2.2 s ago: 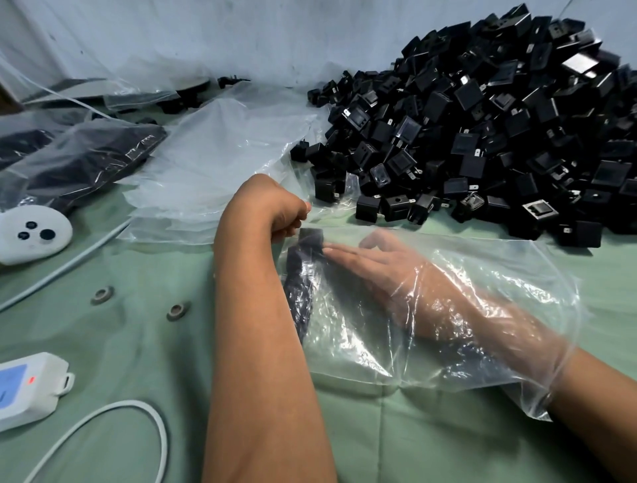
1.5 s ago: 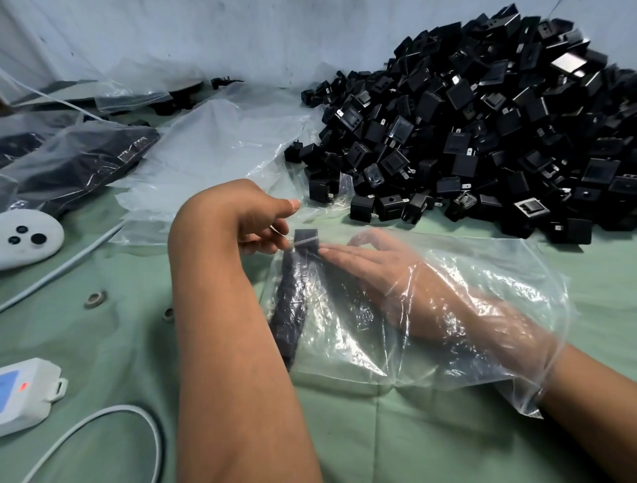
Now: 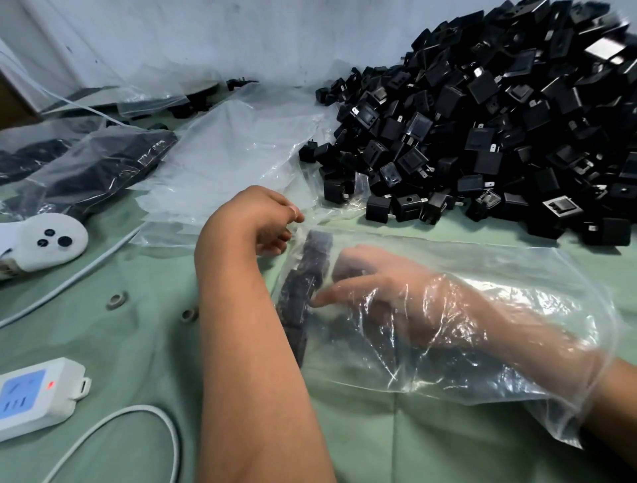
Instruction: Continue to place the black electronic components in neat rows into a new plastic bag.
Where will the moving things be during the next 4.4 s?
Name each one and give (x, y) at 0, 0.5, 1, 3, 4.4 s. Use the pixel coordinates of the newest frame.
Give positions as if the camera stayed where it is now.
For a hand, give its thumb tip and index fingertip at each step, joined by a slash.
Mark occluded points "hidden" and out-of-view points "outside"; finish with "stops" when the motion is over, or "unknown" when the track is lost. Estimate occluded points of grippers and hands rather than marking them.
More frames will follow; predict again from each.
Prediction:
clear plastic zip bag: (443, 319) (443, 318) (442, 318) (427, 316) (438, 319)
black cube component: (544, 225) (544, 225) (544, 225) (544, 225) (589, 255)
left hand: (294, 209)/(302, 224) (301, 216)/(305, 224) (299, 213)/(306, 222) (357, 187)/(364, 193) (544, 278)/(570, 271)
right hand: (316, 299)/(323, 292) (342, 273)/(334, 278) (353, 270)/(323, 253) (440, 316)/(409, 322) (578, 238)/(574, 247)

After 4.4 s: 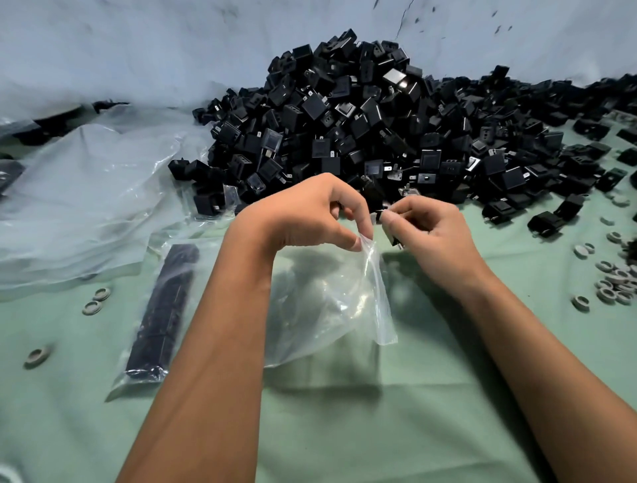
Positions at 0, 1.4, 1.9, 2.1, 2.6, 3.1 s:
clear plastic zip bag: (289, 299) (304, 301) (301, 296) (298, 299) (292, 303) (301, 310)
black cube component: (391, 227) hidden hidden hidden (187, 353) (187, 353)
black cube component: (412, 209) (412, 209) (412, 209) (412, 209) (412, 209) (420, 227)
left hand: (361, 250)/(370, 241) (359, 232)/(371, 224) (358, 233)/(368, 225) (357, 233)/(367, 226) (355, 239)/(365, 231) (370, 255)/(382, 250)

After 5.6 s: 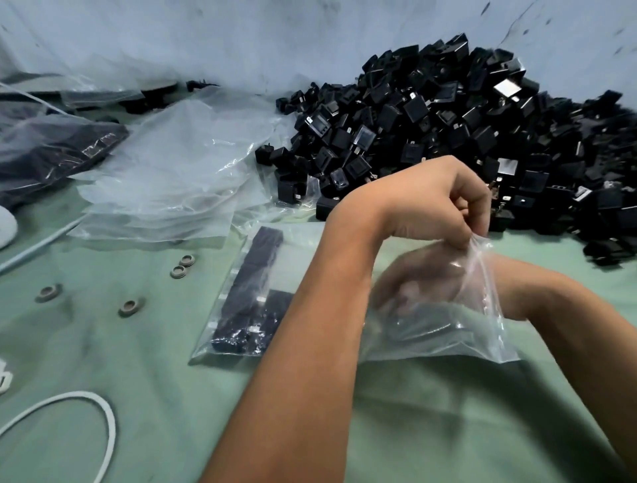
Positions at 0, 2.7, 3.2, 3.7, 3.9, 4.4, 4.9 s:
clear plastic zip bag: (373, 299) (380, 298) (377, 297) (362, 299) (363, 305) (365, 306) (349, 302)
black cube component: hidden hidden hidden hidden hidden (502, 251) (482, 275)
left hand: (450, 245)/(470, 243) (455, 241)/(475, 238) (454, 240)/(473, 237) (440, 240)/(458, 236) (444, 249)/(458, 247) (450, 268)/(470, 265) (424, 255)/(441, 252)

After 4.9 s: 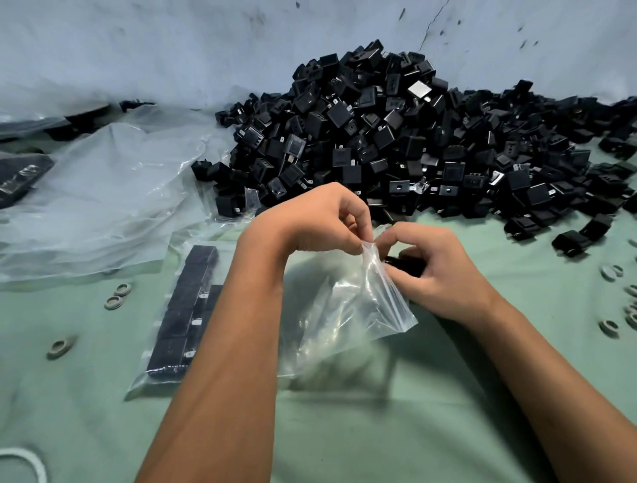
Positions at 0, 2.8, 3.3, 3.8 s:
clear plastic zip bag: (289, 309) hidden hidden (305, 306)
black cube component: (408, 265) hidden hidden (222, 275)

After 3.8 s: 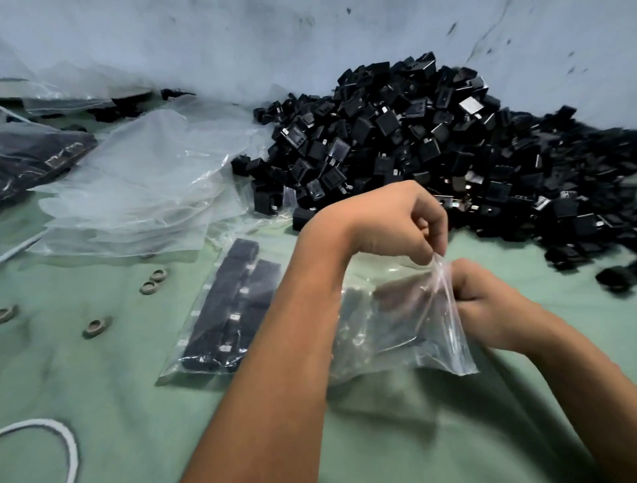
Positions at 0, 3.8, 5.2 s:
left hand: (418, 259)/(431, 257) (374, 224)/(382, 214) (224, 237)/(251, 239)
right hand: (409, 314)/(400, 322) (320, 288)/(311, 279) (301, 273)/(297, 267)

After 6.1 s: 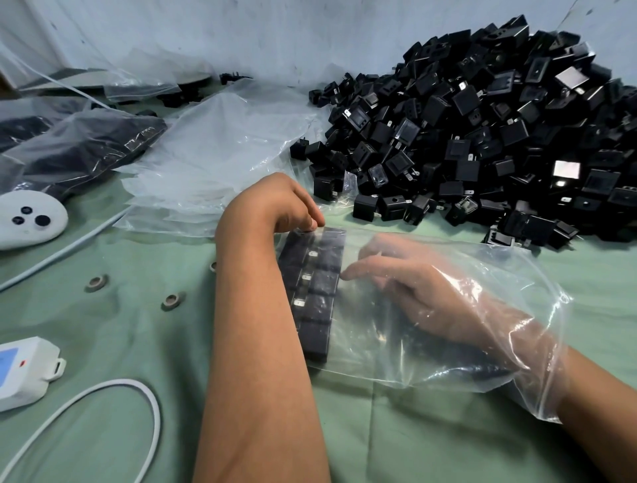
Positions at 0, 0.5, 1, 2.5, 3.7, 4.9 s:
black cube component: hidden hidden hidden (560, 293) (375, 343) (350, 352)
left hand: (311, 229)/(323, 224) (311, 229)/(323, 225) (308, 228)/(319, 223) (527, 287)/(556, 279) (420, 173)/(426, 157) (392, 144)/(396, 130)
right hand: (387, 273)/(350, 266) (384, 273)/(354, 287) (431, 302)/(401, 291) (547, 303)/(541, 280) (385, 332)/(375, 317) (375, 348)/(367, 339)

